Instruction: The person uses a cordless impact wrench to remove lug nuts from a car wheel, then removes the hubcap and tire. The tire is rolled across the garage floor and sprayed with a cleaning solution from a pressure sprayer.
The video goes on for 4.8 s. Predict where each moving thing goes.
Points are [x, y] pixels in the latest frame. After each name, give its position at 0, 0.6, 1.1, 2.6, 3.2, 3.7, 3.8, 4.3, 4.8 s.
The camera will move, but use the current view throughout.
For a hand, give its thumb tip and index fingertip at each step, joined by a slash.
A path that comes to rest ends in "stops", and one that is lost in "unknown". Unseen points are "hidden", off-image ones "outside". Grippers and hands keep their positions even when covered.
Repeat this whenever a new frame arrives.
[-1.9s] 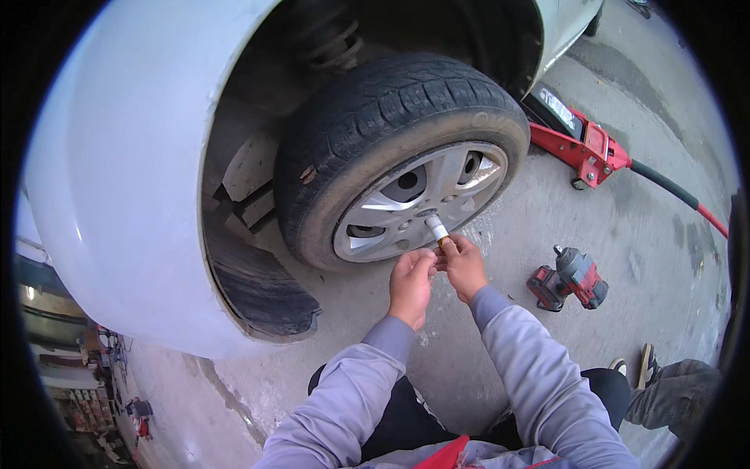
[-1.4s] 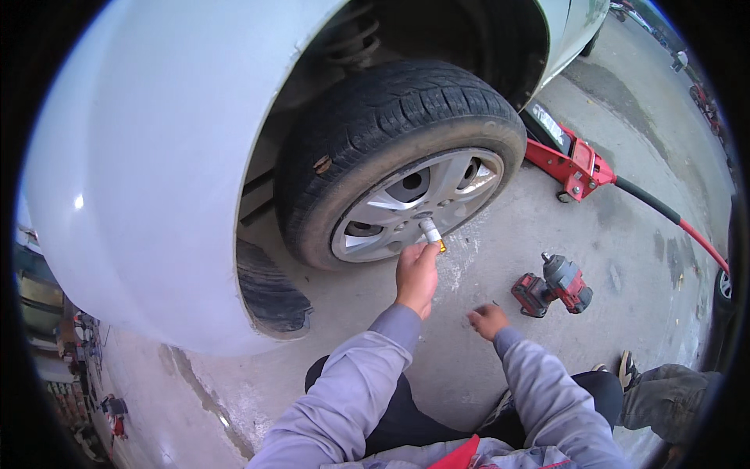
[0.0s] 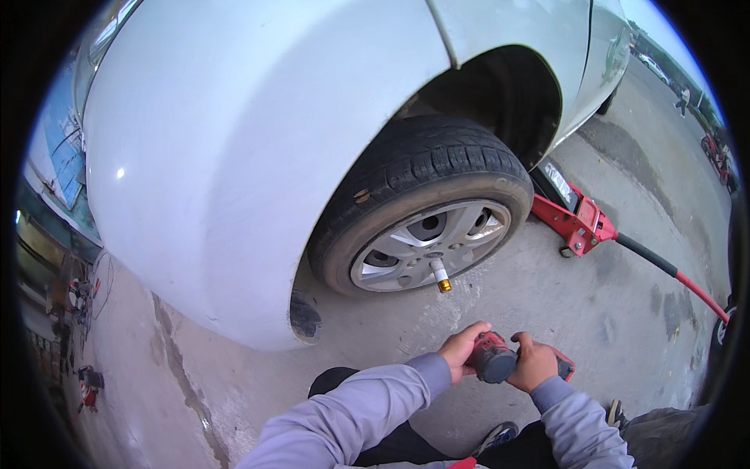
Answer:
white and gold socket: [441, 276] [441, 276] [441, 276] [443, 276] [445, 272] [449, 284] [451, 284] [422, 266] [422, 266]
red cordless impact wrench: [502, 359] [485, 357] [475, 338] [472, 326] [475, 324] [479, 335] [477, 341] [453, 328] [441, 327]
left hand: [488, 323]/[495, 336] [477, 328]/[474, 330] [466, 315]/[464, 312] [470, 303]/[458, 294] [449, 275]/[456, 285] [456, 290]/[460, 300] [457, 292]/[462, 301] [422, 271]/[433, 280] [434, 274]/[440, 278]
right hand: [504, 367]/[515, 341] [489, 363]/[489, 345] [485, 338]/[479, 321] [482, 321]/[480, 314] [486, 323]/[479, 307] [486, 332]/[481, 317] [483, 339]/[479, 323] [464, 331]/[460, 310] [435, 343]/[434, 326]

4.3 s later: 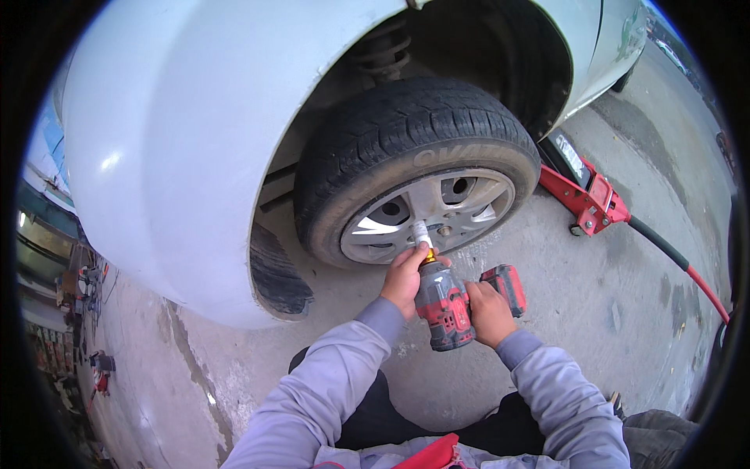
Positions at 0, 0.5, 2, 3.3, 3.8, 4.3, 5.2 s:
red cordless impact wrench: [454, 306] [442, 304] [437, 311] [454, 302] [455, 303] [468, 294] [473, 293]
left hand: [422, 241]/[434, 251] [435, 244]/[441, 249] [431, 251]/[435, 262] [441, 229]/[448, 247] [439, 230]/[451, 244] [439, 230]/[459, 246] [447, 227]/[456, 245]
right hand: [467, 309]/[463, 285] [436, 320]/[435, 301] [438, 324]/[442, 295] [450, 315]/[451, 297] [450, 315]/[451, 296] [487, 291]/[482, 270] [491, 283]/[486, 259]

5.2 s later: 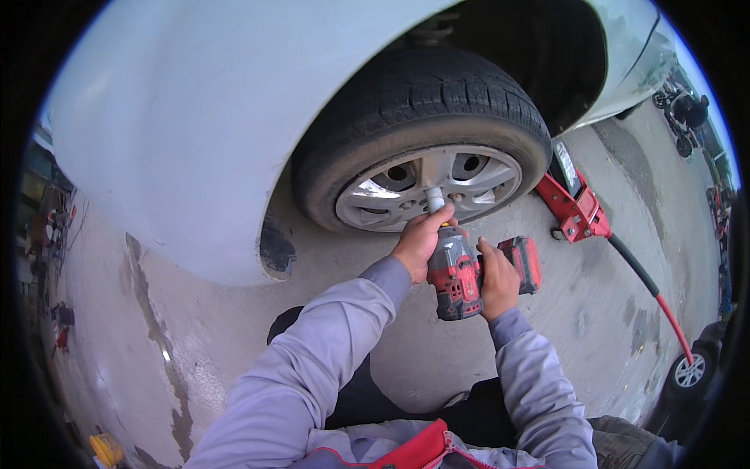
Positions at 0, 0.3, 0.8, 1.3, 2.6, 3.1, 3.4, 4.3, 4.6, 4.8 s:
white and gold socket: [436, 200] [434, 199] [428, 201] [423, 204] [440, 214] [438, 215] [434, 217] [426, 212] [427, 211] [432, 212]
red cordless impact wrench: [463, 274] [458, 275] [446, 277] [442, 281] [455, 283] [459, 277] [456, 280] [441, 277] [440, 275] [448, 277]
left hand: [448, 204]/[454, 223] [449, 207]/[452, 222] [447, 212]/[449, 223] [440, 216]/[442, 230] [447, 220]/[455, 238] [445, 219]/[451, 235] [450, 227]/[448, 234] [438, 221]/[435, 229] [438, 219]/[435, 228] [449, 220]/[443, 227]
right hand: [480, 267]/[480, 243] [466, 276]/[470, 262] [449, 286]/[455, 266] [451, 283]/[454, 260] [466, 287]/[467, 271] [474, 277]/[474, 267] [467, 275]/[470, 272] [451, 275]/[452, 268] [452, 271]/[451, 265] [459, 274]/[458, 266]

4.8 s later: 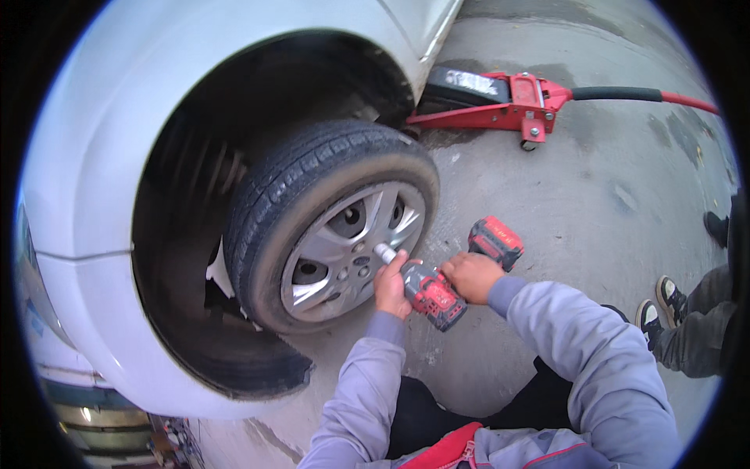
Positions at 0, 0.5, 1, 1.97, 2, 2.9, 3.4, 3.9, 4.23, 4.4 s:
white and gold socket: [386, 254] [385, 246] [385, 246] [426, 290] [426, 293] [416, 272] [367, 260] stops
red cordless impact wrench: [443, 290] [445, 286] [446, 288] [473, 308] [475, 309] [472, 304] [431, 302] stops
left hand: [400, 251]/[405, 256] [401, 243]/[406, 250] [401, 242]/[406, 246] [416, 277]/[430, 280] [418, 281]/[431, 284] [413, 275]/[438, 283] [368, 267]/[392, 271] [378, 263]/[397, 267] stops
right hand: [452, 278]/[448, 271] [459, 276]/[453, 267] [458, 279]/[454, 272] [486, 324]/[481, 304] [487, 327]/[483, 308] [484, 314]/[479, 291] [451, 294]/[433, 276] [443, 307]/[442, 290] stops

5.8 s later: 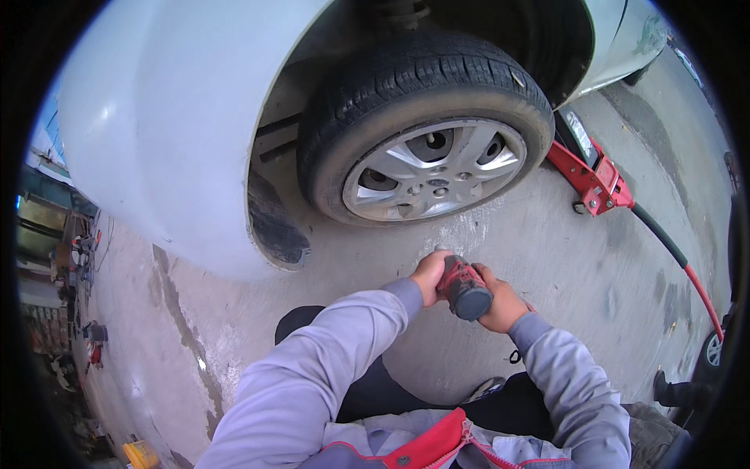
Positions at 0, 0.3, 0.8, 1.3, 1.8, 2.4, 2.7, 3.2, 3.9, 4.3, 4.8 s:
white and gold socket: [442, 251] [437, 256] [446, 206] [443, 205] [445, 207] [445, 206] [444, 207] [445, 207] [445, 212] [441, 216] [436, 221]
red cordless impact wrench: [466, 290] [465, 295] [472, 272] [470, 267] [479, 267] [476, 269] [476, 269] [478, 270] [476, 278] [475, 301] [471, 289]
left hand: [450, 252]/[461, 264] [447, 256]/[456, 268] [452, 215]/[462, 230] [461, 214]/[462, 224] [466, 216]/[466, 225] [463, 216]/[462, 224] [463, 216]/[461, 224] [464, 215]/[462, 223] [462, 223]/[464, 234] [465, 251]/[467, 264] [450, 230]/[456, 237]
right hand: [473, 308]/[475, 263] [471, 312]/[475, 266] [479, 284]/[484, 237] [483, 268]/[475, 233] [487, 263]/[476, 231] [485, 265]/[475, 231] [484, 267]/[475, 232] [485, 267]/[476, 232] [485, 276]/[477, 240] [482, 313]/[482, 266] [477, 292]/[475, 245]

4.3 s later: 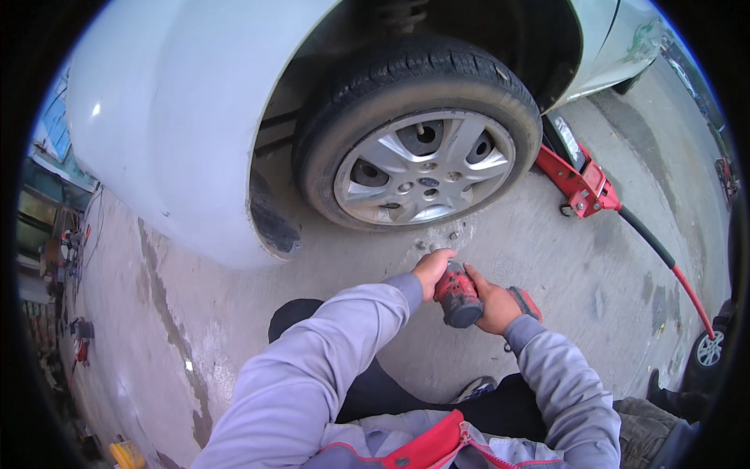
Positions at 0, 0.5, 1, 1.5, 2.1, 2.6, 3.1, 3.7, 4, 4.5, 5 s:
white and gold socket: [430, 213] [425, 217] [410, 197] [412, 202] [439, 257] [500, 236] [543, 221] [552, 215] [552, 215] [552, 215] hidden
red cordless impact wrench: [463, 297] [459, 282] [432, 266] [437, 274] [474, 276] [514, 268] [534, 250] [550, 256] stops
silver hubcap: [425, 171] [425, 171] [425, 171] [425, 171] [425, 171] [425, 171] [425, 171] [425, 170] [426, 170] [464, 183] [592, 238]
left hand: [453, 249]/[455, 263] [438, 227]/[444, 235] [417, 205]/[426, 217] [423, 214]/[430, 227] [430, 223]/[431, 237] [430, 209]/[432, 224] [420, 232]/[405, 218] [380, 185]/[366, 178] [360, 173]/[367, 170] [404, 196]/[418, 183] [438, 233]/[444, 212]
right hand: [470, 311]/[470, 263] [465, 289]/[463, 241] [446, 272]/[444, 227] [450, 279]/[447, 236] [468, 296]/[469, 279] [513, 278]/[526, 252] [538, 256]/[544, 235] [478, 164]/[468, 175] [482, 162]/[466, 172] [523, 172]/[509, 180] [616, 265]/[607, 262]

